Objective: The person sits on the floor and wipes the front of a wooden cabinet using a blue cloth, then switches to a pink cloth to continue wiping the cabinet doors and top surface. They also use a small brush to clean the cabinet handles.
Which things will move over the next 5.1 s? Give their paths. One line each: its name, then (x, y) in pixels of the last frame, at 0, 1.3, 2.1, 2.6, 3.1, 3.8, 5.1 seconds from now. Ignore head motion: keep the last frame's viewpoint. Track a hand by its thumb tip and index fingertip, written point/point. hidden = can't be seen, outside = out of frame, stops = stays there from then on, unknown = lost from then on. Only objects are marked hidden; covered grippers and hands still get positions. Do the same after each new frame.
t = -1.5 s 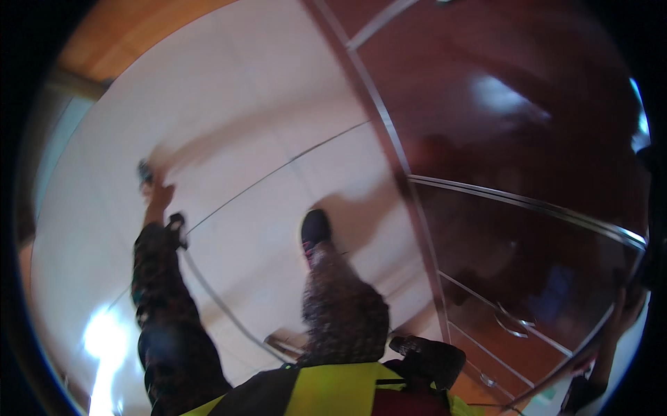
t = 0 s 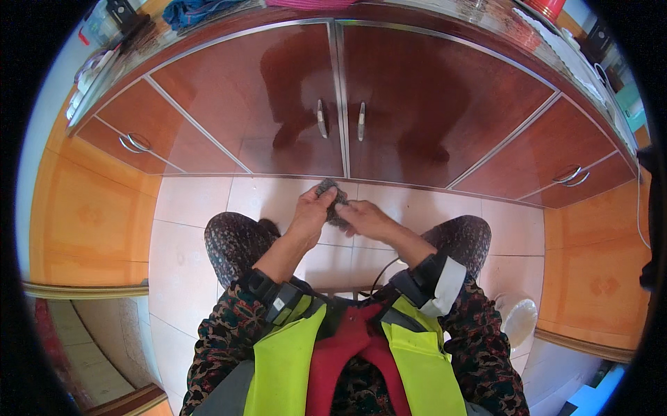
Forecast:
gray steel wool scrubber: (333, 203) (347, 160) (348, 153) (345, 146) (344, 147) (342, 145) (342, 155)
left hand: (333, 187)/(337, 188) (333, 138)/(333, 144) (334, 135)/(331, 135) (336, 130)/(330, 131) (333, 129)/(329, 128) (334, 131)/(329, 129) (333, 135)/(328, 133)
right hand: (338, 201)/(338, 216) (387, 206)/(391, 203) (391, 210)/(393, 205) (391, 214)/(393, 208) (390, 217)/(391, 209) stops

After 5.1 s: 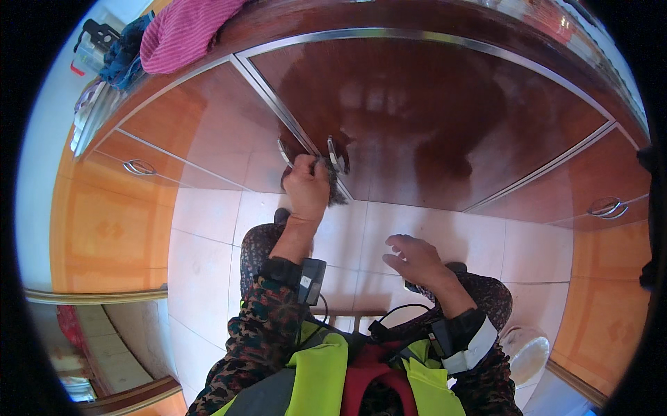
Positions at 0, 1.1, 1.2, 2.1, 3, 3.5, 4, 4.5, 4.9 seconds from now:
gray steel wool scrubber: (330, 182) (329, 175) (329, 171) (331, 178) (335, 183) (345, 204) (355, 225) (331, 233) (335, 228)
left hand: (319, 159)/(313, 157) (315, 154)/(310, 154) (312, 153)/(308, 153) (315, 157)/(310, 157) (324, 162)/(317, 158) (332, 166)/(325, 167) (353, 194)/(347, 195) (328, 206)/(323, 210) (331, 209)/(327, 212)
right hand: (386, 258)/(390, 246) (382, 257)/(387, 245) (383, 259)/(387, 246) (382, 259)/(387, 246) (384, 258)/(388, 241) (385, 256)/(388, 239) (383, 243)/(386, 229) (360, 237)/(356, 208) (288, 312)/(249, 272)

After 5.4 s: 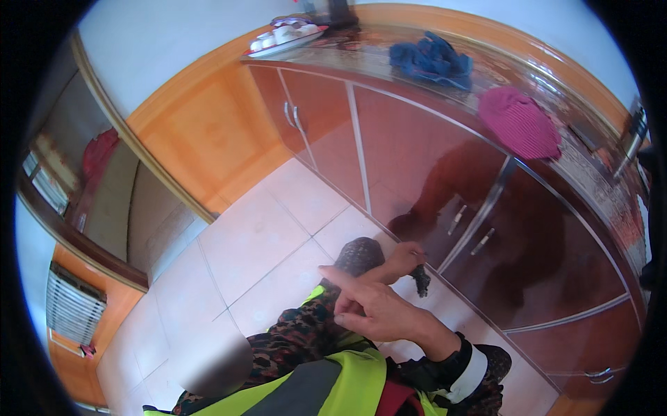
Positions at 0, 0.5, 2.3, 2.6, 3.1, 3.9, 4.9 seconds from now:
gray steel wool scrubber: (420, 279) (407, 268) (456, 258) (460, 251) (460, 248) (459, 252) (465, 253)
left hand: (427, 258)/(424, 259) (416, 248)/(414, 247) (457, 232)/(455, 234) (459, 227)/(456, 230) (458, 226)/(454, 227) (455, 228)/(451, 229) (459, 232)/(456, 231)
right hand: (341, 318)/(325, 267) (319, 317)/(298, 269) (457, 317)/(456, 307) (454, 314)/(455, 305) (459, 313)/(459, 304) (458, 313)/(459, 304) (441, 319)/(444, 311)

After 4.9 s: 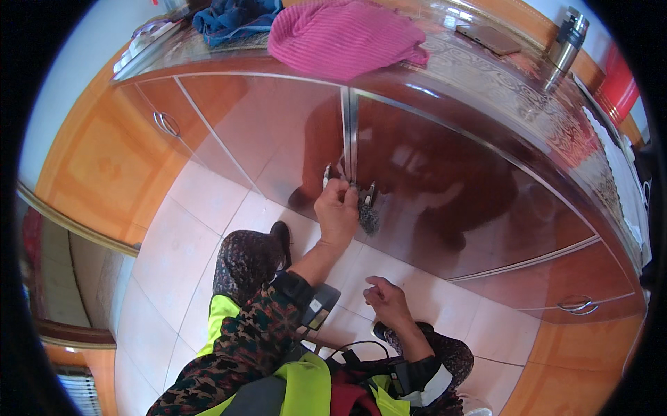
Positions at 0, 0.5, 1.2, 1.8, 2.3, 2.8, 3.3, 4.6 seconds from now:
gray steel wool scrubber: (366, 215) (294, 238) (238, 256) (220, 257) (231, 256) (233, 249) (241, 248) (244, 244)
pink striped cloth: (344, 37) (344, 37) (344, 37) (337, 57) (381, 119) (361, 242) (344, 208) (434, 208)
left hand: (351, 194)/(347, 194) (297, 214)/(294, 206) (239, 228)/(246, 223) (222, 231)/(234, 224) (235, 236)/(245, 228) (237, 227)/(246, 221) (242, 221)/(252, 216) (246, 224)/(254, 219)
right hand: (364, 293)/(367, 281) (365, 291)/(373, 279) (378, 108)/(394, 91) (377, 98)/(382, 73) (358, 176)/(367, 162) (362, 221)/(371, 215) (354, 198)/(357, 192) (421, 208)/(427, 185)

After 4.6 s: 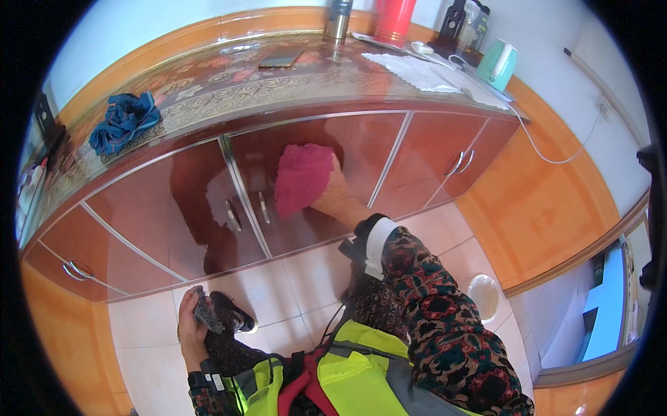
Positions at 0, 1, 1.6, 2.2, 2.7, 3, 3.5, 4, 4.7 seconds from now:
gray steel wool scrubber: (206, 311) (236, 295) (224, 302) (228, 301) (221, 309) (220, 311) (218, 311) (235, 325) (277, 327)
pink striped cloth: (302, 177) (316, 162) (385, 163) (278, 222) (293, 215) (272, 267) (240, 187) (263, 231) (284, 288)
left hand: (196, 294)/(198, 287) (228, 276)/(227, 273) (217, 284)/(219, 278) (220, 282)/(221, 276) (209, 288)/(209, 283) (208, 290)/(208, 284) (206, 289)/(207, 284) (233, 302)/(229, 285) (281, 304)/(287, 289)
right hand: (296, 184)/(289, 168) (300, 163)/(306, 145) (346, 156)/(341, 152) (281, 198)/(276, 196) (288, 209)/(287, 203) (272, 237)/(267, 234) (250, 147)/(243, 145) (253, 176)/(245, 181) (286, 273)/(280, 276)

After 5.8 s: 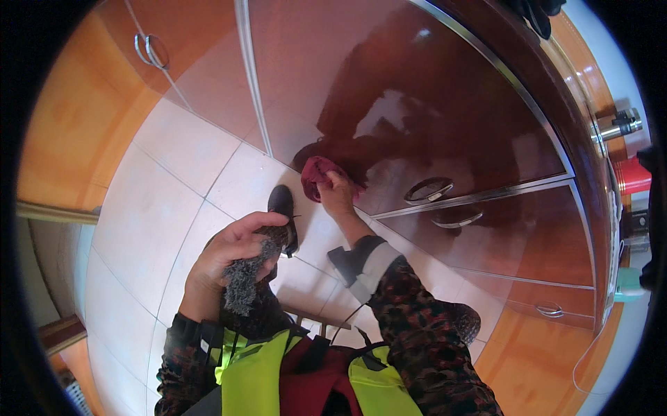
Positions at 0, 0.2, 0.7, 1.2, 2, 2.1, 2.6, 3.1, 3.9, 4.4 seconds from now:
gray steel wool scrubber: (246, 277) (248, 277) (258, 274) (253, 274) (323, 276) (327, 273) (313, 266) (313, 272) (328, 275) (315, 270)
pink striped cloth: (321, 177) (337, 191) (410, 215) (386, 214) (454, 262) (485, 272) (521, 262) (468, 256) (575, 277) (566, 242)
left hand: (262, 247)/(284, 218) (267, 243)/(285, 216) (274, 245)/(296, 218) (274, 240)/(289, 215) (346, 252)/(355, 228) (355, 251)/(365, 228) (336, 246)/(352, 229) (341, 248)/(357, 228) (354, 254)/(371, 237) (340, 250)/(357, 231)
right hand: (317, 180)/(322, 171) (335, 193)/(341, 181) (430, 220)/(429, 204) (392, 213)/(393, 204) (460, 257)/(462, 253) (495, 270)/(496, 266) (519, 249)/(528, 248) (487, 255)/(490, 250) (580, 275)/(584, 287) (540, 218)/(573, 238)

